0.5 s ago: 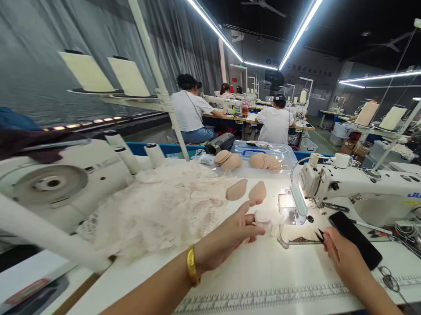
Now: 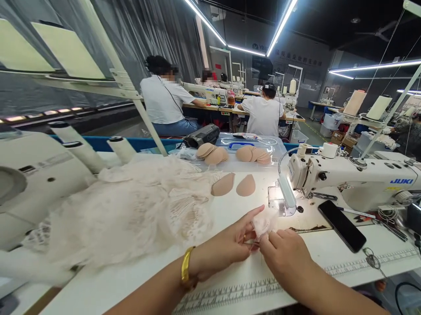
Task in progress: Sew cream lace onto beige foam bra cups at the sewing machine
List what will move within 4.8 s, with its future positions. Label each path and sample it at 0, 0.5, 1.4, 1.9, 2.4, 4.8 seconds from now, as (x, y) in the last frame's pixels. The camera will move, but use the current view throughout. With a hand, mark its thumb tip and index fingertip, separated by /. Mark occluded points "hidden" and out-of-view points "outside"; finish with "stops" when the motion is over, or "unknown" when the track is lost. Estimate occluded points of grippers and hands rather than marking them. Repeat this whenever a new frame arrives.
orange-handled thread snips: (261, 244) (262, 248) (253, 252) hidden hidden (339, 229)
cream lace panel: (264, 224) (264, 225) (263, 227) (262, 227) (262, 227) (285, 247)
left hand: (254, 260)/(265, 207) (256, 259)/(265, 209) (251, 261)/(264, 209) (255, 259)/(263, 209) (250, 262)/(263, 210) (282, 254)/(277, 248)
right hand: (272, 244)/(264, 253) (270, 244)/(265, 252) (265, 249)/(260, 265) (264, 253)/(255, 261) (261, 250)/(258, 265) (295, 251)/(290, 235)

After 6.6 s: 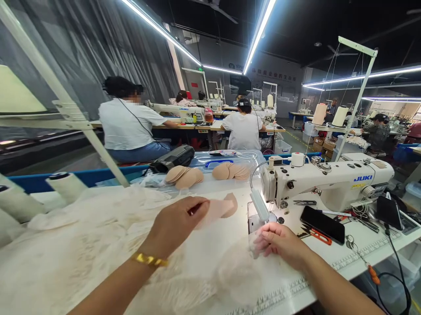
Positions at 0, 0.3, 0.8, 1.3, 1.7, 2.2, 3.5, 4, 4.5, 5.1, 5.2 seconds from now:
cream lace panel: (243, 267) (247, 273) (243, 286) (246, 256) (256, 239) (262, 239) (263, 240) (259, 238) (243, 266) (245, 276) (246, 276)
beige teardrop foam cup: (210, 211) (233, 250) (232, 275) (239, 246) (254, 230) (260, 232) (261, 227) (256, 221) (237, 267) (243, 278) (245, 276)
left hand: (212, 202)/(210, 209) (229, 236)/(229, 247) (250, 276)/(247, 261) (234, 261)/(230, 275) (250, 239)/(249, 250) (253, 239)/(259, 244) (258, 226)/(265, 230) (248, 221)/(255, 227) (236, 262)/(236, 260) (240, 254)/(243, 248) (241, 253)/(246, 248)
right hand: (260, 234)/(260, 238) (255, 231)/(258, 239) (255, 259)/(257, 261) (260, 246)/(259, 254) (272, 236)/(263, 242) (273, 238)/(269, 247) (278, 231)/(273, 234) (273, 229)/(269, 232) (252, 273)/(257, 245) (261, 279)/(266, 246) (261, 278)/(268, 244)

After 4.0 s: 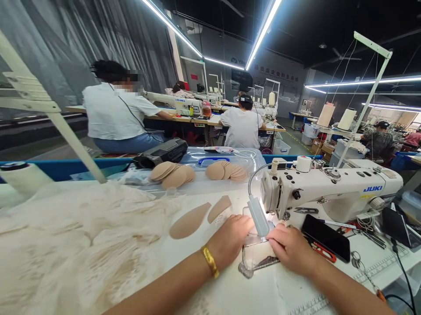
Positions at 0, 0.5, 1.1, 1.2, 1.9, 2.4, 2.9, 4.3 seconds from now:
cream lace panel: (255, 252) (235, 294) (238, 307) (239, 307) (261, 287) (265, 274) (268, 271) (267, 254)
beige teardrop foam cup: (253, 234) (232, 295) (240, 308) (242, 306) (255, 276) (261, 261) (264, 257) hidden
left hand: (244, 232)/(251, 239) (226, 290)/(227, 284) (233, 278)/(237, 270) (233, 278)/(240, 269) unknown
right hand: (271, 242)/(266, 246) (247, 306)/(253, 264) (257, 313)/(263, 264) (258, 311)/(266, 261) outside/(259, 268) (277, 243)/(270, 255) (279, 240)/(271, 248) (284, 247)/(278, 255)

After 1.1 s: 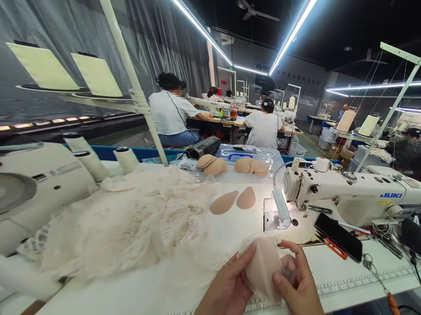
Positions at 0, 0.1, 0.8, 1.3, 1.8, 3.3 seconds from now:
cream lace panel: (261, 268) (261, 268) (278, 259) (281, 253) (282, 252) (283, 238)
beige teardrop foam cup: (262, 269) (263, 268) (273, 251) (278, 242) (279, 240) hidden
right hand: (275, 274)/(280, 244) (276, 274)/(282, 242) (276, 281)/(277, 246) (291, 231)/(285, 239) (293, 229)/(286, 234) (298, 236)/(291, 241)

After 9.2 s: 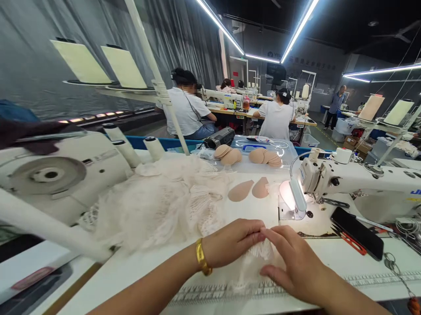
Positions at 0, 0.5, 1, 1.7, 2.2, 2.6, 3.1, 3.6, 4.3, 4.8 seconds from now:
cream lace panel: (255, 262) (267, 243) (266, 244) (269, 229) (277, 248) (287, 239) (286, 234) (289, 225) stops
beige teardrop foam cup: (261, 188) (261, 188) (261, 188) (253, 197) (267, 236) (276, 230) (285, 223) (291, 219) (290, 219) hidden
left hand: (266, 233)/(254, 245) (263, 234)/(259, 228) (265, 236)/(251, 239) (259, 186)/(252, 194) (263, 225)/(263, 221) unknown
right hand: (268, 266)/(262, 232) (279, 233)/(279, 228) (288, 217)/(286, 226) (286, 212)/(284, 220) (277, 229)/(278, 228) (290, 228)/(284, 228) (296, 225)/(294, 233) (304, 223)/(296, 227) (304, 224)/(297, 227) (305, 223)/(301, 227)

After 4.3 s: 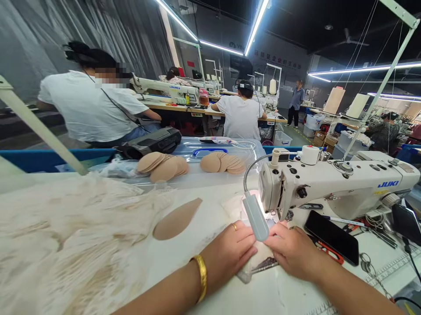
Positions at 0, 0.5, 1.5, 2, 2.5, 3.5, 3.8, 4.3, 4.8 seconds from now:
cream lace panel: (254, 248) (255, 252) (254, 248) (215, 303) outside outside outside (223, 300) (260, 284)
beige teardrop foam cup: (258, 245) hidden hidden outside outside outside outside (235, 302) (262, 271)
left hand: (252, 245)/(258, 248) (258, 235)/(264, 240) (246, 228)/(249, 239) unknown
right hand: (276, 245)/(269, 252) (278, 243)/(274, 249) (272, 244)/(266, 248) outside/(236, 311) outside/(258, 256) (253, 312)/(265, 254) (251, 313)/(266, 255) outside/(260, 265) (275, 240)/(271, 254)

